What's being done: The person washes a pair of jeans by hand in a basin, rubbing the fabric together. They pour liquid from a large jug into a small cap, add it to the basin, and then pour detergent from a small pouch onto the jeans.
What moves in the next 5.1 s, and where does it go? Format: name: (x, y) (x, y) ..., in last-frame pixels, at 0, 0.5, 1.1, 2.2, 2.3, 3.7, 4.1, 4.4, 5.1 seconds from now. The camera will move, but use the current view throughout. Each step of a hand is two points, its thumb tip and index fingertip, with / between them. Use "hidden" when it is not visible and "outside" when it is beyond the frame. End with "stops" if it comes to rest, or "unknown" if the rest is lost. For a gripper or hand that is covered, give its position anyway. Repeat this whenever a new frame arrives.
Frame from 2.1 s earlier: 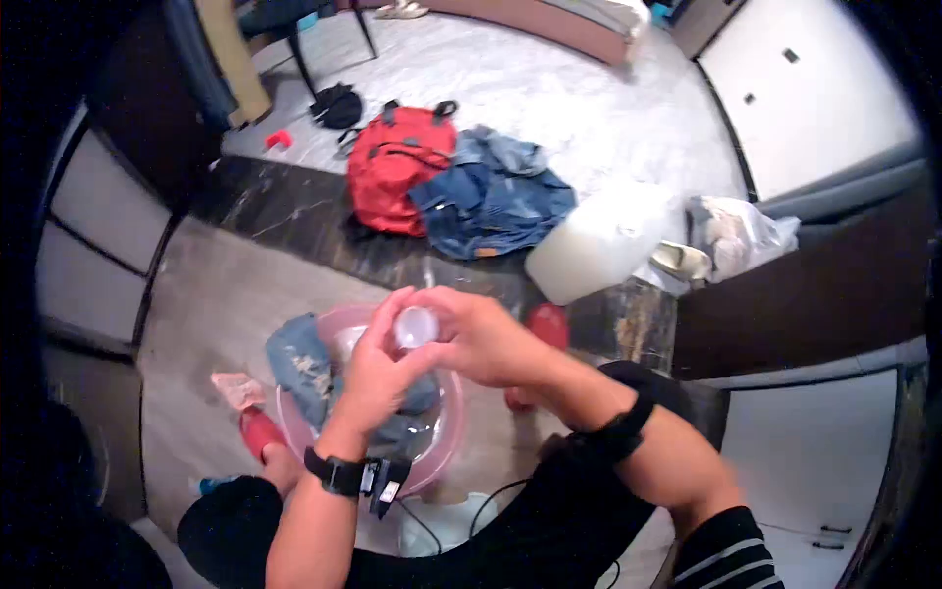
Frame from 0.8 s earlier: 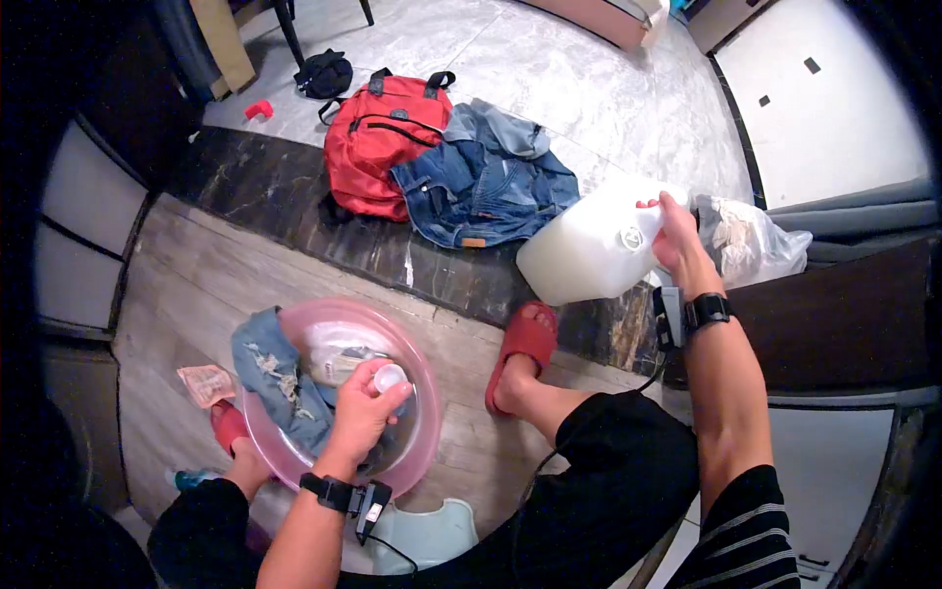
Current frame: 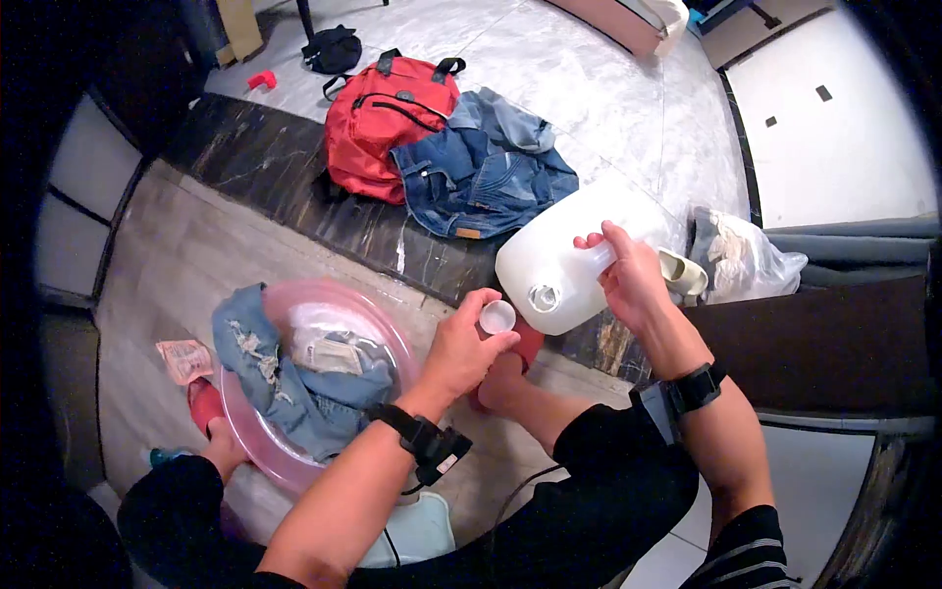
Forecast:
small white plastic cap: (497, 317) (489, 337) (476, 349) (505, 332) (519, 324) (312, 351) (268, 376) (263, 365) (300, 390)
large white plastic jug: (574, 253) (556, 267) (545, 273) (566, 262) (571, 256) (588, 242) stops
light blue ripped jeans: (286, 380) (286, 380) (286, 380) (286, 380) (286, 380) (286, 380) (286, 380) (286, 380) (260, 399)
left hand: (513, 337)/(495, 296) (505, 354)/(485, 318) (494, 364)/(472, 331) (526, 346)/(502, 315) (540, 340)/(517, 308) (341, 367)/(300, 333) (276, 384)/(250, 365) (278, 383)/(232, 329) (226, 351)/(224, 349)
right hand: (608, 223)/(593, 227) (580, 240)/(570, 246) (564, 251)/(555, 257) (598, 229)/(588, 230) (612, 218)/(600, 221) (365, 332)/(371, 266) (270, 402)/(268, 356) (260, 391)/(261, 345) (290, 421)/(299, 360)

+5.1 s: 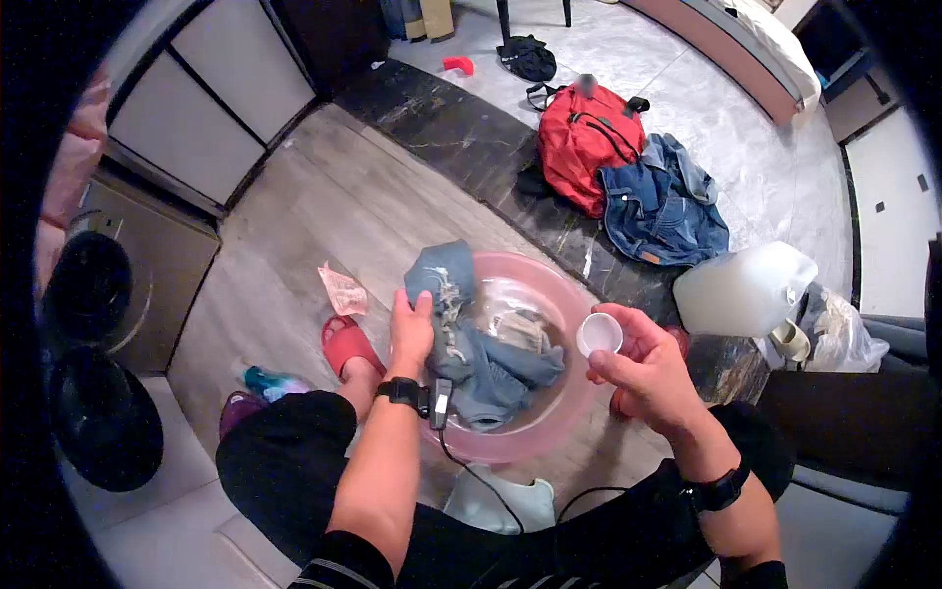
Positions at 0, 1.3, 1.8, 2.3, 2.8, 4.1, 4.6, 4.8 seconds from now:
small white plastic cap: (599, 336) (536, 344) (542, 321) (650, 289) (630, 318) (656, 310) stops
light blue ripped jeans: (471, 346) (504, 324) (502, 324) (504, 330) (503, 323) (514, 326) (520, 318) (516, 333)
left hand: (427, 295)/(418, 293) (480, 299)/(503, 285) (472, 301)/(501, 286) (453, 290)/(491, 274) (459, 284)/(488, 271) (486, 288)/(501, 296) (502, 296)/(526, 308) (493, 300)/(516, 312)
right hand: (592, 357)/(593, 313) (537, 365)/(540, 331) (538, 348)/(542, 305) (640, 292)/(649, 275) (621, 320)/(633, 310) (527, 333)/(532, 321) (528, 292)/(526, 315) (518, 305)/(515, 323)

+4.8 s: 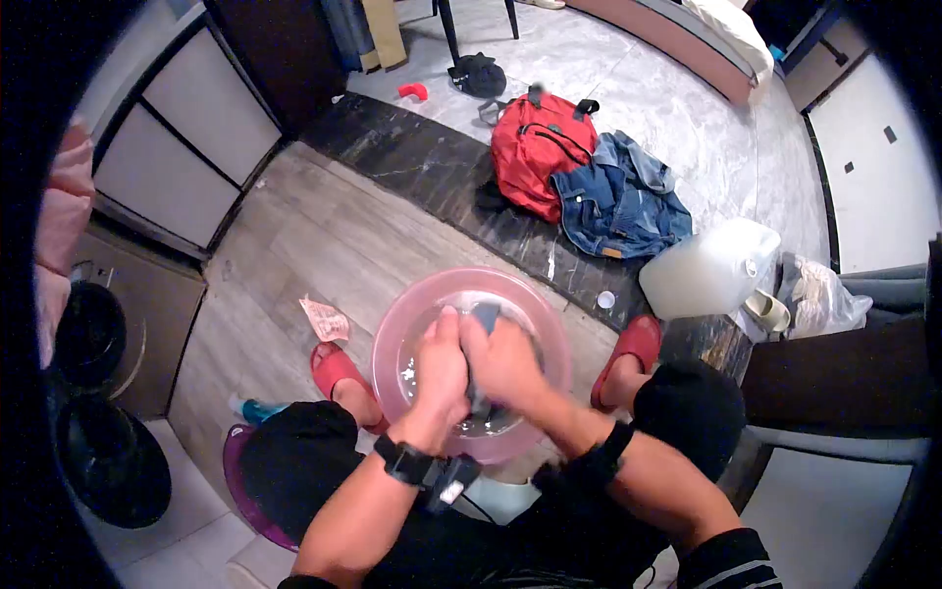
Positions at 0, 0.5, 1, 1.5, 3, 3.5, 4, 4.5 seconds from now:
light blue ripped jeans: (480, 339) (475, 346) (478, 329) (475, 331) (478, 349) (474, 353) (484, 381) (509, 364)
left hand: (448, 311)/(472, 319) (450, 310)/(476, 316) (447, 312)/(477, 319) (447, 313)/(473, 315) (437, 302)/(473, 300) (405, 311)/(456, 308) (447, 412)/(454, 420) (453, 359)/(472, 345)
right hand: (467, 312)/(472, 328) (465, 325)/(472, 339) (469, 321)/(474, 331) (460, 329)/(466, 339) (497, 302)/(491, 302) (533, 350)/(528, 335) (517, 349)/(513, 288) (539, 308)/(527, 316)

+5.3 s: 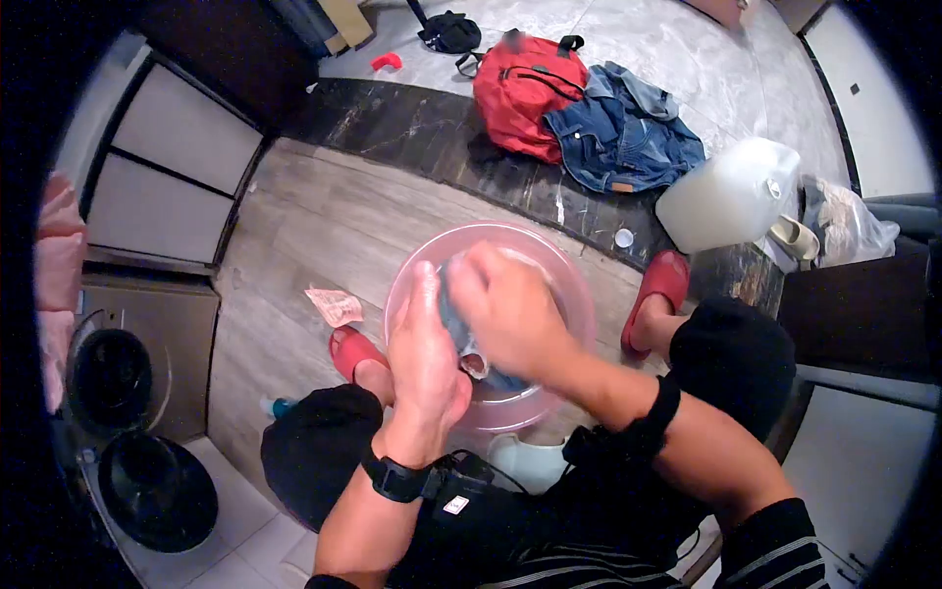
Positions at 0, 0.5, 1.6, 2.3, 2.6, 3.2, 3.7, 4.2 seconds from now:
light blue ripped jeans: (462, 336) (490, 386) (488, 374) (498, 361) (505, 340) (475, 330) (508, 315) (493, 335)
left hand: (419, 266)/(457, 264) (429, 263)/(468, 278) (430, 261)/(479, 266) (443, 262)/(486, 273) (455, 277)/(495, 270) (383, 268)/(432, 289) (442, 281)/(490, 276) (431, 246)/(481, 258)
right hand: (455, 281)/(474, 289) (447, 286)/(468, 298) (451, 280)/(466, 278) (461, 264)/(475, 273) (494, 228)/(504, 249) (499, 280)/(477, 277) (524, 219)/(504, 248) (468, 280)/(476, 269)

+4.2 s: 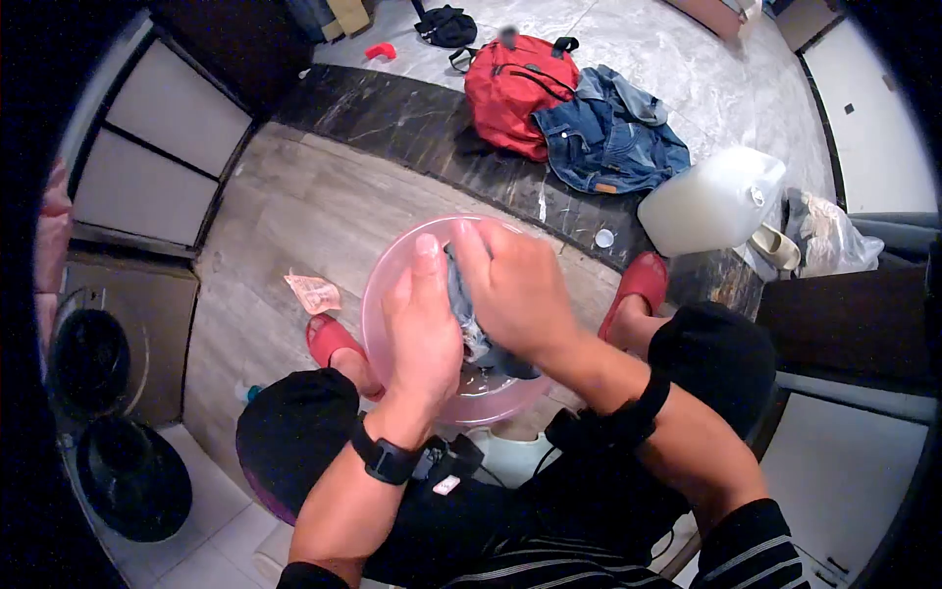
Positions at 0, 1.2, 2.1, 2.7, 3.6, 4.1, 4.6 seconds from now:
light blue ripped jeans: (471, 321) (539, 306) (480, 341) (445, 355) (487, 345) (482, 348) (473, 365)
left hand: (415, 230)/(463, 245) (411, 234)/(448, 251) (433, 234)/(471, 263) (418, 233)/(450, 260) (435, 239)/(471, 257) (438, 240)/(473, 257) (421, 239)/(463, 250)
right hand: (449, 265)/(457, 255) (435, 281)/(460, 294) (446, 236)/(469, 251) (431, 276)/(444, 276) (451, 242)/(463, 234) (453, 242)/(467, 259) (436, 266)/(458, 275)

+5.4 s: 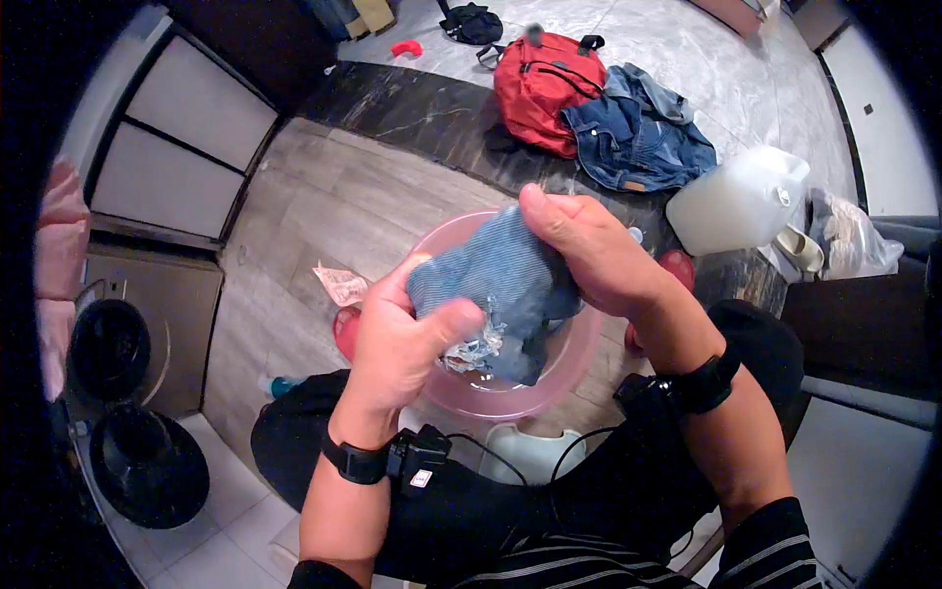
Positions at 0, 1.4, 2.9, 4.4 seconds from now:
light blue ripped jeans: (497, 294) (500, 321) (491, 315) (501, 341)
left hand: (464, 295)/(477, 263) (489, 315)/(474, 291) (438, 294)/(456, 294) (469, 268)/(508, 275)
right hand: (524, 188)/(498, 250) (525, 292)/(537, 290) (543, 253)/(545, 257) (483, 258)/(485, 274)

